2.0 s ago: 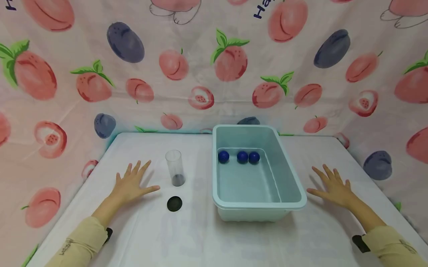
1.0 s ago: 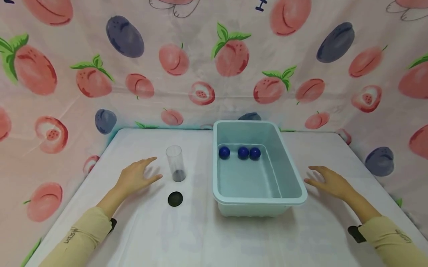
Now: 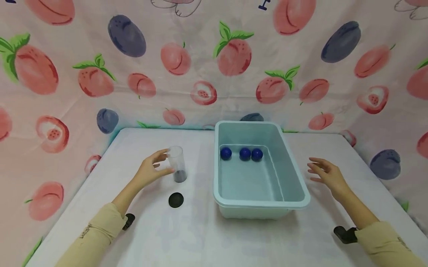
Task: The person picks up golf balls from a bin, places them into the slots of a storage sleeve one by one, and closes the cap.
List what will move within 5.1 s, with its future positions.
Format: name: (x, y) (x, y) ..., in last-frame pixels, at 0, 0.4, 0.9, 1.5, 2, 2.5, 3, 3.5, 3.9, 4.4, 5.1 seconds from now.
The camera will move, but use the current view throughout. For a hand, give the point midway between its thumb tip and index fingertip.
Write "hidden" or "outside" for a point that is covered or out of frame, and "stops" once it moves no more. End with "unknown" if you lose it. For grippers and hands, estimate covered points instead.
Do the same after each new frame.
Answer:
left hand: (173, 158) (180, 157) (184, 160) stops
right hand: (309, 162) (309, 155) (308, 151) (308, 142) (311, 132) (297, 123) (272, 119) (252, 119) (241, 125) (233, 129) (229, 140)

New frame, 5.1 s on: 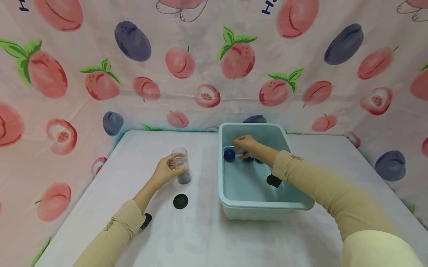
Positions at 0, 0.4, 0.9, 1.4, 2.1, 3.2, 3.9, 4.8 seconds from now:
blue golf ball: (229, 155) (229, 155) (230, 156) (230, 160) (230, 160) (233, 145) (231, 140) (230, 137)
right hand: (233, 142) (232, 145) (232, 149) (230, 153) (230, 155) (234, 140) (235, 135) (234, 131)

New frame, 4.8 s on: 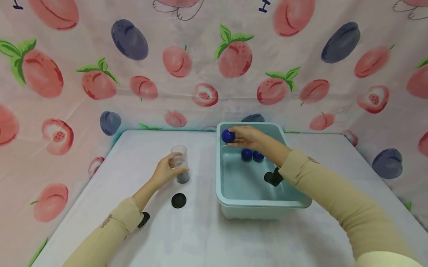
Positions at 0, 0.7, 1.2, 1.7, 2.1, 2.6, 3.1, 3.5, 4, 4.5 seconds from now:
clear plastic storage tube: (181, 164) (188, 164) (190, 162) (194, 160) (198, 158) (196, 157) (195, 158) (194, 157) (192, 158) (189, 160)
blue golf ball: (228, 136) (224, 137) (220, 139) (216, 139) (211, 140) (191, 171) (189, 172) (188, 172) (187, 173) (184, 174)
left hand: (187, 161) (192, 163) (195, 159) (200, 157) (203, 155) (202, 154) (200, 155) (199, 154) (198, 155) (195, 157)
right hand: (232, 130) (228, 130) (223, 132) (219, 132) (215, 133) (218, 133) (228, 131) (235, 133) (241, 132) (245, 137)

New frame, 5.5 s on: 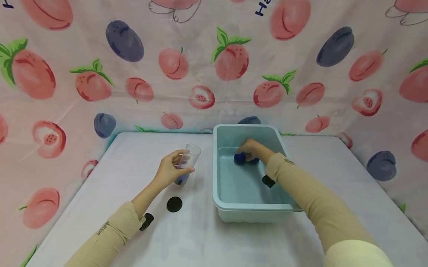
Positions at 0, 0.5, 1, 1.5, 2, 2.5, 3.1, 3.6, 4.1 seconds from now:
clear plastic storage tube: (187, 164) (188, 165) (187, 166) (190, 164) (191, 163) (191, 163) (195, 159) stops
blue golf ball: (182, 178) (182, 179) (182, 180) (184, 178) (186, 177) (187, 178) (191, 173) stops
blue golf ball: (240, 158) (231, 161) (230, 161) (230, 157) (229, 151) (226, 147) (227, 143) (215, 142) (197, 161)
left hand: (193, 161) (193, 162) (193, 163) (195, 160) (197, 160) (197, 160) (201, 156) stops
right hand: (241, 150) (232, 158) (230, 157) (230, 153) (227, 148) (225, 143) (227, 138) (216, 136) (218, 135)

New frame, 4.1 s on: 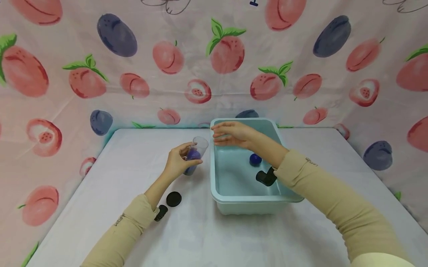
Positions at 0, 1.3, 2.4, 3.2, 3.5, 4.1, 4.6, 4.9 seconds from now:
blue golf ball: (255, 159) (255, 159) (255, 159) (249, 160) (246, 162) (239, 151) (235, 145) (231, 141)
right hand: (214, 130) (233, 141) (241, 141) (245, 153) (244, 160) (235, 148) (231, 141) (228, 136)

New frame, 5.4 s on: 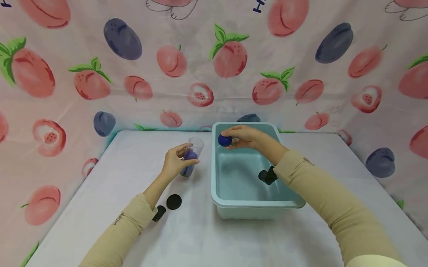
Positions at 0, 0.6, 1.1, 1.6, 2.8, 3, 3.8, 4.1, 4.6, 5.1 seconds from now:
clear plastic storage tube: (191, 156) (196, 155) (197, 154) (192, 157) (178, 163) (177, 163) (173, 162) stops
blue golf ball: (187, 170) (191, 168) (193, 168) (189, 169) (178, 175) (178, 175) hidden hidden (175, 176) (176, 175)
blue golf ball: (191, 157) (195, 155) (197, 155) (192, 157) (178, 163) (177, 163) (173, 164) stops
blue golf ball: (225, 139) (215, 138) (202, 144) (194, 147) (177, 154) (175, 154) (171, 156) stops
left hand: (196, 152) (201, 150) (202, 149) (197, 152) (181, 156) (181, 158) (175, 161) (178, 163) stops
right hand: (223, 134) (215, 132) (213, 130) (214, 130) (210, 150) (202, 158) (162, 187) (161, 192) (164, 195) (175, 201)

